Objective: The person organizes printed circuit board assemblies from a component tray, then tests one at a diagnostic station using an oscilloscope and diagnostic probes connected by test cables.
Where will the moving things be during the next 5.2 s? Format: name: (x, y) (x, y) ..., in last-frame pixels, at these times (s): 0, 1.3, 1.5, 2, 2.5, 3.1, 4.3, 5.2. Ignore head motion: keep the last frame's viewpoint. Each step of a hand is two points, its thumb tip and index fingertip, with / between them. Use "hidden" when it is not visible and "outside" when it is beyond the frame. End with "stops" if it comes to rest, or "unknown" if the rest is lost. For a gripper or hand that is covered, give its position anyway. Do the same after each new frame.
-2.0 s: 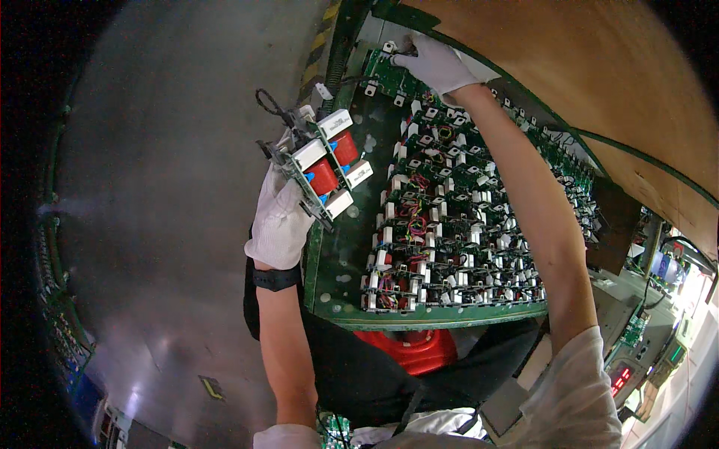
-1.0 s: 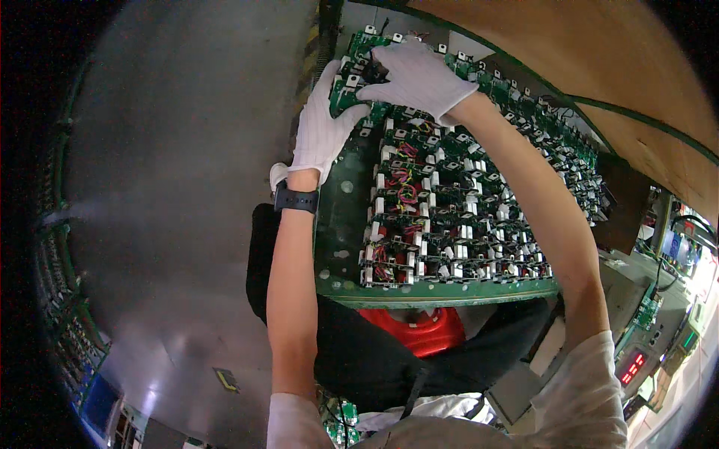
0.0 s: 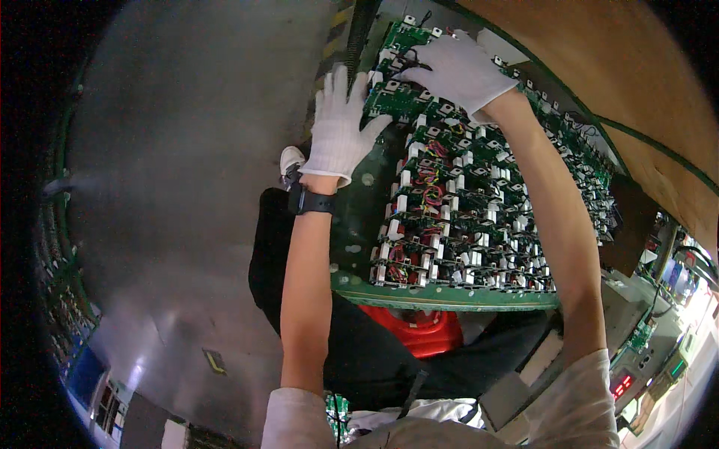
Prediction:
pair of green circuit boards: (394, 98) (374, 94) hidden hidden hidden hidden hidden hidden
green circuit board: hidden hidden hidden (640, 357) (635, 344) (599, 341) (380, 128) (375, 117)
green circuit board: hidden hidden hidden (639, 362) (633, 341) (593, 348) (261, 191) (259, 185)
left hand: (383, 115)/(358, 70) (368, 117)/(333, 69) (408, 178)/(380, 137) (621, 353)/(629, 341) (641, 339)/(641, 326) (579, 341)/(585, 313) (233, 170)/(262, 133) (226, 173)/(247, 136)
right hand: (407, 75)/(420, 60) (520, 312)/(520, 303) (521, 341)/(524, 331) (598, 370)/(603, 363) (631, 334)/(624, 339) (564, 351)/(580, 341) (416, 114)/(387, 85) (370, 129)/(401, 78)

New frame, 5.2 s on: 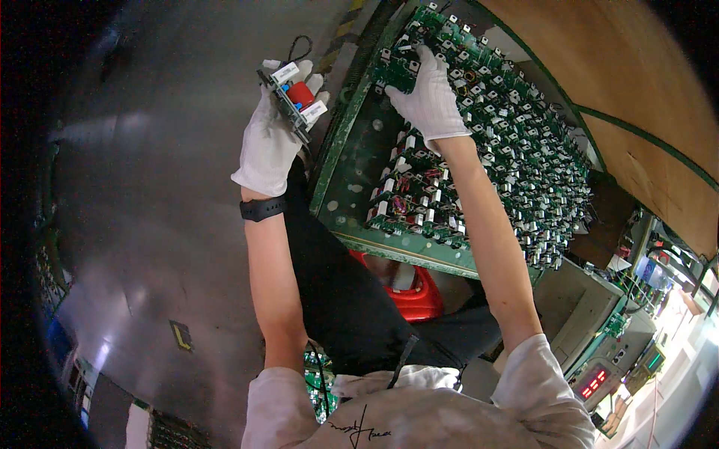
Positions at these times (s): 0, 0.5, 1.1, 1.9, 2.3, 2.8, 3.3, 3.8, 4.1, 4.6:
green circuit board: (292, 100) (303, 103) (397, 94) (388, 91) (384, 93) (393, 94) (393, 94) (393, 94) hidden hidden
left hand: (261, 88)/(285, 65) (268, 86)/(295, 68) (390, 101)/(377, 66) (353, 58)/(353, 46) (379, 98)/(369, 77) (385, 104)/(366, 71) (381, 113)/(356, 72) (381, 107)/(357, 75) (373, 113)/(348, 74) (617, 324)/(623, 311)
right hand: (388, 84)/(421, 47) (406, 70)/(414, 50) (399, 103)/(407, 66) (399, 97)/(410, 79) (393, 98)/(402, 82) (457, 149)/(456, 136) (474, 252)/(474, 243) (467, 269)/(468, 262) (499, 303)/(508, 289) (610, 340)/(605, 341)

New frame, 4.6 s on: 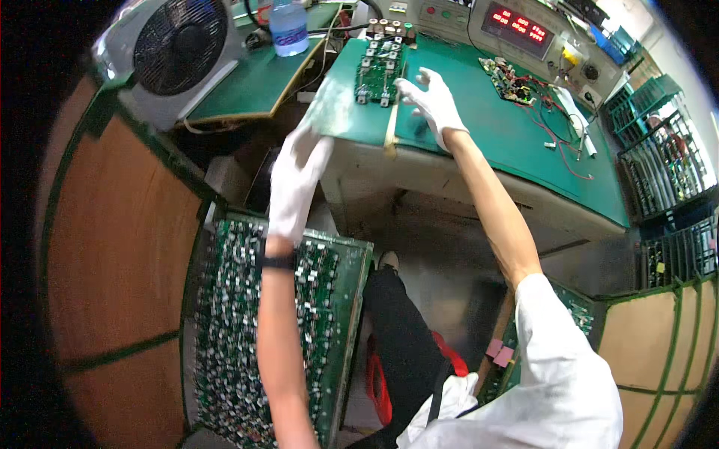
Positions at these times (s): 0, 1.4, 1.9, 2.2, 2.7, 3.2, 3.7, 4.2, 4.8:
green circuit board: (381, 71) (329, 287) (317, 438) outside (255, 448) (257, 446) hidden hidden hidden
green circuit board: (375, 85) (326, 312) outside outside outside outside outside (270, 440) (267, 440)
left hand: (324, 150)/(308, 128) (320, 314)/(300, 274) outside/(307, 433) outside outside outside outside (276, 446)/(272, 445) (274, 440)/(265, 448)
right hand: (394, 85)/(413, 76) (351, 283)/(354, 257) (318, 441)/(308, 419) outside/(277, 441) (251, 443)/(244, 442) (253, 438)/(245, 438) outside (262, 444)/(259, 440) (258, 446)/(253, 442)

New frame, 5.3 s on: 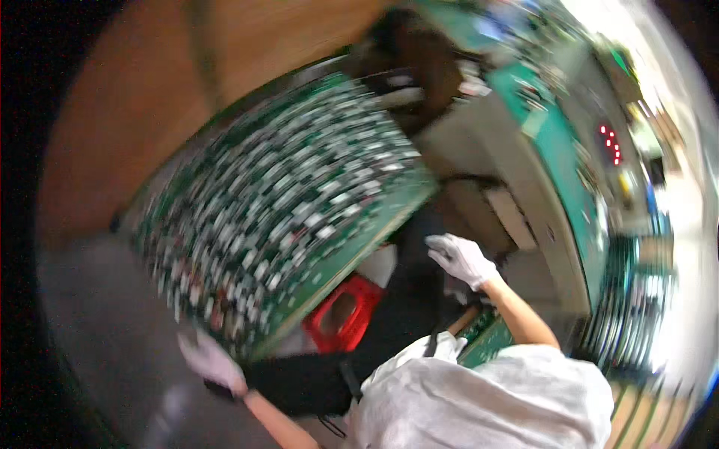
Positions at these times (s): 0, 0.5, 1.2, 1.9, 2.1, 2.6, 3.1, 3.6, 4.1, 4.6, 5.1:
green circuit board: (531, 97) (522, 94) (454, 222) (212, 329) (206, 317) (204, 300) (206, 307) hidden hidden hidden hidden
green circuit board: (567, 101) (567, 101) (567, 101) (567, 101) (567, 101) (567, 101) (567, 101) (567, 101) (556, 90) (559, 99) (322, 352)
left hand: (201, 329)/(188, 325) (398, 211)/(401, 198) (439, 243)/(427, 205) (205, 349)/(196, 341) (195, 332)/(191, 325) (209, 310)/(195, 310) (211, 322)/(190, 323) (190, 326)/(172, 314) (219, 353)/(203, 346) (365, 291)/(358, 275) (333, 340)/(318, 318)
right hand: (436, 253)/(435, 240) (521, 100)/(539, 90) (473, 210)/(440, 196) (186, 332)/(184, 325) (181, 318)/(177, 315) (178, 307)/(178, 294) (295, 256)/(290, 247) (488, 176)/(487, 168) (544, 85)/(561, 94) (547, 109)/(549, 102) (351, 344)/(311, 298)

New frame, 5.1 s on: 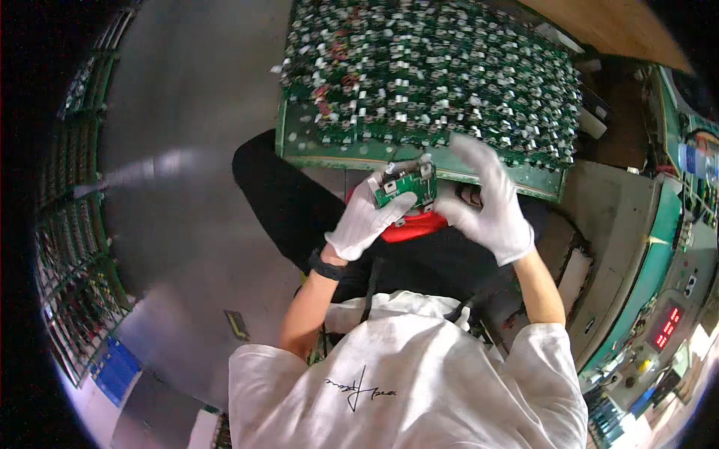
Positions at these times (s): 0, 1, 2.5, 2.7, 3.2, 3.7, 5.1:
green circuit board: (406, 189) (285, 107) hidden hidden hidden hidden hidden
red plastic stool: (409, 224) (409, 224) (389, 227) (410, 235) (431, 242) (437, 241) (444, 310)
left hand: (413, 196)/(416, 169) (306, 107)/(282, 102) (421, 227)/(402, 229) (436, 240)/(418, 235) (433, 236)/(419, 223) (453, 247)/(451, 239) (490, 247)/(484, 244)
right hand: (430, 212)/(450, 138) (299, 81)/(294, 78) (450, 227)/(448, 221) (491, 250)/(487, 246) (517, 246)/(515, 240) (556, 290)/(556, 279) (420, 353)/(417, 355)

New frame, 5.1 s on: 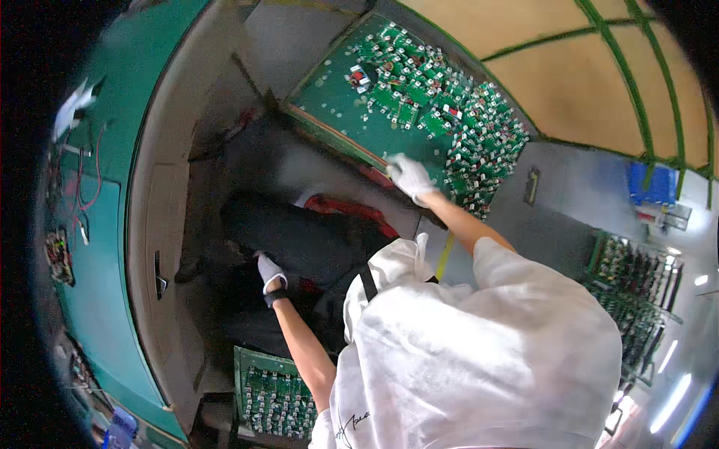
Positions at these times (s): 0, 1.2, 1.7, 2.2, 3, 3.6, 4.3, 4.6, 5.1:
green circuit board with fan and red capacitors: hidden (435, 130) (309, 240) (101, 285) (106, 268) (115, 265) (113, 275) stops
red test cable with white connector: (84, 233) (84, 233) (84, 233) (84, 233) (84, 233) (84, 233) (151, 149) (117, 185) (129, 202)
left hand: (286, 234)/(289, 230) (329, 227)/(328, 217) (255, 272)/(262, 236) (91, 330)/(88, 311) (129, 307)/(124, 300) (112, 295)/(109, 294) (104, 299)/(93, 296) (96, 281)/(89, 281) (98, 269)/(95, 264)
right hand: (414, 164)/(417, 157) (425, 144)/(438, 113) (336, 283)/(287, 187) (329, 202)/(336, 200) (270, 228)/(272, 223) (119, 229)/(116, 225) (115, 179)/(109, 181) (81, 225)/(82, 221) (83, 244)/(86, 237)

